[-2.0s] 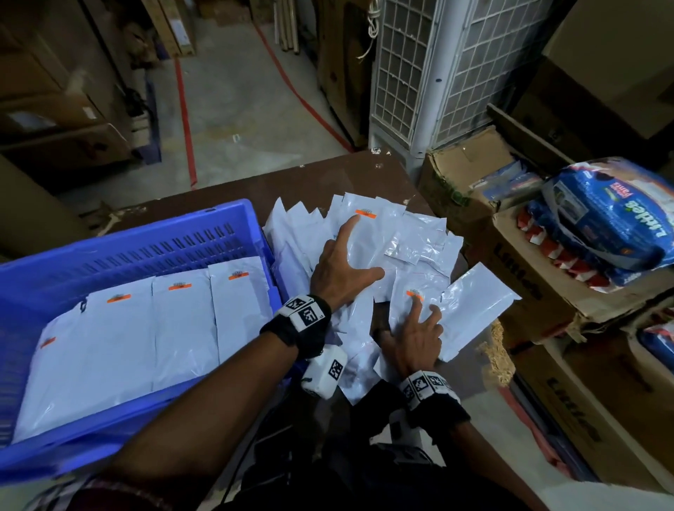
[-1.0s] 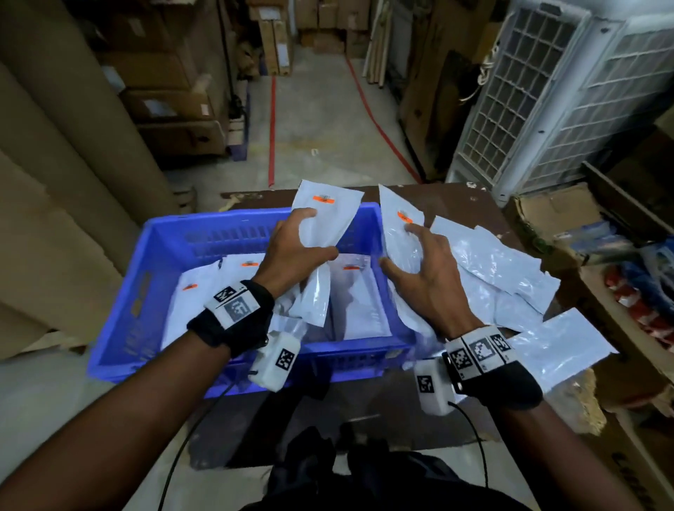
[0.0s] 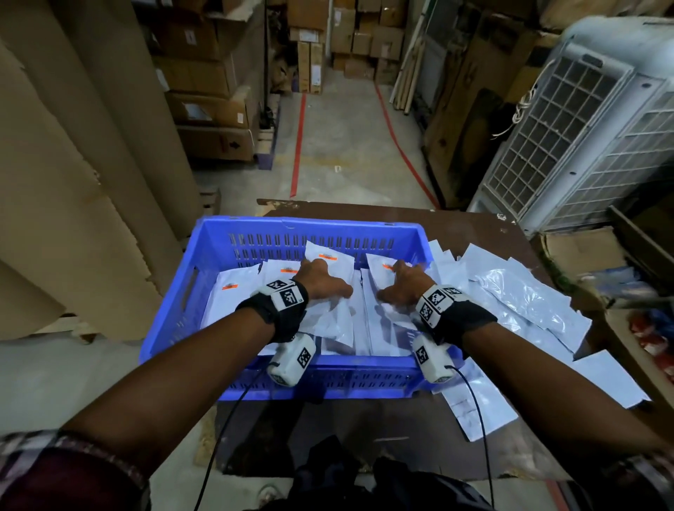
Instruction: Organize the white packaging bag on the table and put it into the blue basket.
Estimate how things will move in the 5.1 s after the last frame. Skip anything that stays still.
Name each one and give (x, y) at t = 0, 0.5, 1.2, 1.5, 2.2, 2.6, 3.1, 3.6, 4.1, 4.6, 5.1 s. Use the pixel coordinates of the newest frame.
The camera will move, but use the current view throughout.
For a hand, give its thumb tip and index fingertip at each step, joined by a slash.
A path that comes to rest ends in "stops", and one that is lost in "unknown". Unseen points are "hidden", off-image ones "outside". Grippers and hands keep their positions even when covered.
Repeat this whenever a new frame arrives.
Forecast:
white bag with orange label: (329, 295) (347, 298) (346, 304) stops
white bag with orange label: (390, 306) (400, 310) (398, 314) (398, 314) (395, 316) (394, 320) (391, 317) (403, 310) stops
left hand: (357, 292)/(327, 274) (364, 304)/(330, 267) (342, 325)/(337, 274) (340, 327)/(343, 273) (349, 338)/(359, 273) (347, 347)/(355, 280) (347, 346)/(351, 279) (386, 301)/(383, 266) (509, 322)/(508, 303) (542, 340)/(513, 302) (478, 339)/(448, 302)
right hand: (378, 297)/(396, 267) (382, 270)/(396, 259) (408, 327)/(406, 316) (395, 325)/(394, 317) (392, 339)/(375, 287) (388, 337)/(374, 273) (397, 335)/(391, 305) (414, 285)/(415, 260) (512, 348)/(509, 336) (509, 367)/(508, 363) (468, 368)/(470, 348)

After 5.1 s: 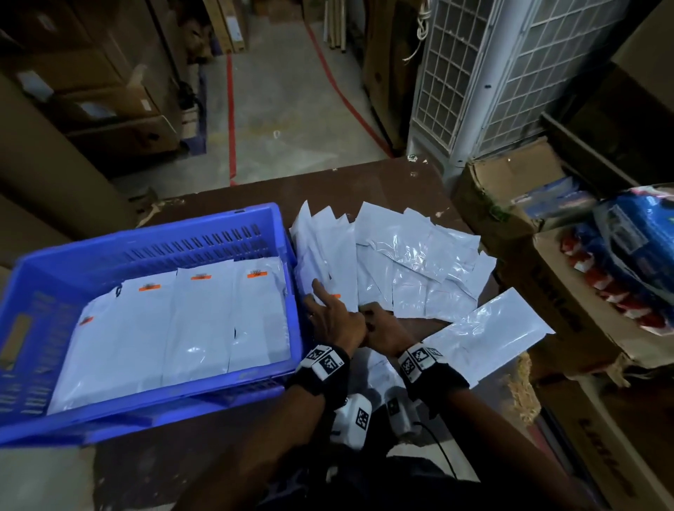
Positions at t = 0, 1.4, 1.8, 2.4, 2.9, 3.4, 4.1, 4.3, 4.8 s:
white bag with orange label: hidden (375, 321) (367, 326) (357, 326) (366, 332) (401, 336) (397, 365) stops
white bag with orange label: (374, 374) (450, 311) (420, 324) (423, 332) (429, 325) (485, 322) (479, 337) (473, 340) (462, 331)
left hand: (352, 318)/(319, 283) (372, 338)/(364, 314) (371, 345)/(359, 333) (363, 352)/(353, 341) (366, 348)/(362, 333) (376, 332)/(378, 323) (416, 357)/(387, 335) (424, 351)/(380, 346) (428, 385)/(395, 345)
right hand: (355, 347)/(363, 322) (467, 320)/(466, 304) (447, 345)/(441, 332) (457, 338)/(473, 331) (451, 328)/(471, 306) (507, 313)/(520, 288) (483, 337)/(492, 319) (458, 354)/(480, 325) (454, 360)/(467, 325)

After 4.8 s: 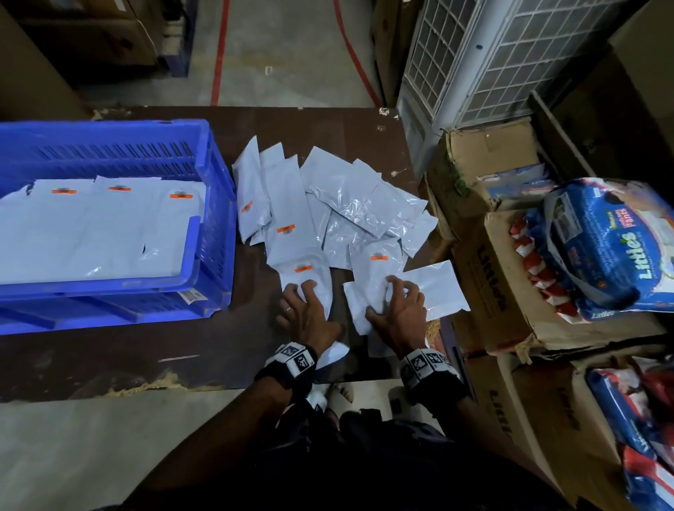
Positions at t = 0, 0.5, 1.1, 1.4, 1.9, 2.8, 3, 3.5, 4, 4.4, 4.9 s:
white bag with orange label: (311, 306) (296, 312) (295, 310) (274, 295) (170, 239) outside outside outside outside outside outside
white bag with orange label: (381, 287) (367, 292) (372, 271) (362, 252) (272, 211) outside outside outside (10, 235) (29, 242) (36, 240)
left hand: (336, 331)/(314, 290) (316, 329)/(286, 287) (305, 312)/(298, 279) (286, 299)/(276, 257) (188, 242)/(173, 199) outside outside outside outside outside/(19, 206) outside
right hand: (365, 312)/(387, 281) (355, 312)/(375, 281) (361, 286)/(380, 258) (349, 265)/(370, 238) (257, 214)/(284, 183) outside outside outside/(10, 190) outside/(16, 190) (2, 266)/(30, 191) (7, 262)/(33, 191)

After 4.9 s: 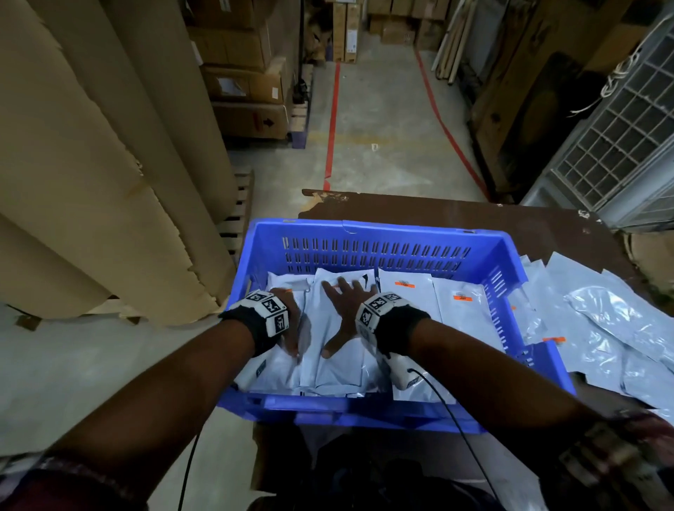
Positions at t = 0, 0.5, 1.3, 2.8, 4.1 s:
white bag with orange label: (279, 337) (277, 336) (291, 324) stops
white bag with orange label: (467, 278) (467, 278) (467, 278) (467, 278) (499, 319)
white bag with orange label: (597, 319) (597, 319) (597, 319) (597, 319) (661, 336)
left hand: (298, 361)/(283, 320) (298, 352)/(307, 281) (351, 298)/(350, 277) (560, 326)/(524, 288) (568, 344)/(572, 318)
right hand: (324, 354)/(325, 280) (334, 365)/(325, 285) (424, 296)/(423, 267) (576, 348)/(576, 325) (656, 347)/(660, 330)

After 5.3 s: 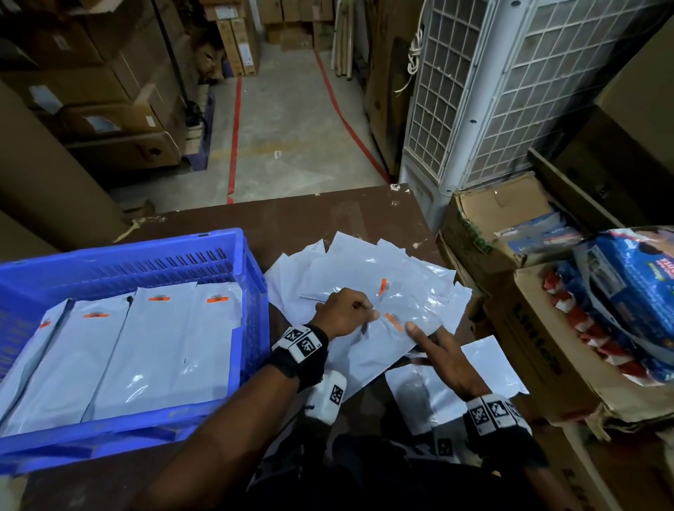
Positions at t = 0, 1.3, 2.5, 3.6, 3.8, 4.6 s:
white bag with orange label: (342, 282) (370, 278) (303, 273) (78, 335) (77, 349) (76, 363)
white bag with orange label: (371, 353) (442, 356) (386, 315) (134, 323) (134, 333) (131, 346)
left hand: (380, 313)/(370, 319) (374, 318)/(372, 266) (326, 252)/(293, 226) (91, 311)/(23, 287) (91, 327)/(38, 298) (63, 362)/(76, 301)
right hand: (406, 327)/(409, 311) (451, 329)/(458, 316) (364, 318)/(397, 275) (111, 328)/(156, 266) (113, 332)/(159, 274) (125, 326)/(148, 302)

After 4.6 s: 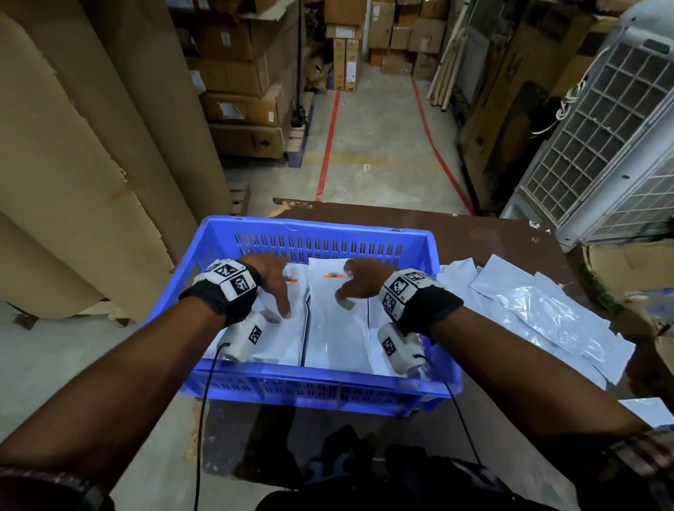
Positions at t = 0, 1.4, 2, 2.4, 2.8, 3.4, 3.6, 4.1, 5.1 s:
white bag with orange label: (337, 314) (338, 321) (353, 313) stops
white bag with orange label: hidden hidden hidden (445, 300) (445, 300) (453, 317) (484, 328) (490, 318) (517, 379)
white bag with orange label: (648, 413) (648, 413) (648, 413) (648, 413) (630, 436) (629, 429) (619, 411) (616, 405) (601, 432)
left hand: (289, 313)/(286, 262) (299, 307)/(305, 265) (471, 311)/(469, 287) (553, 363)/(549, 338) (508, 364)/(491, 307) (487, 349)/(486, 334) (523, 333)/(519, 328) (538, 317)/(528, 303) (563, 348)/(543, 321)
right hand: (339, 295)/(350, 278) (346, 309)/(351, 271) (512, 317)/(505, 293) (585, 405)/(582, 382) (606, 471)/(595, 407) (586, 432)/(584, 415) (596, 405)/(594, 399) (633, 374)/(634, 366) (612, 414)/(607, 394)

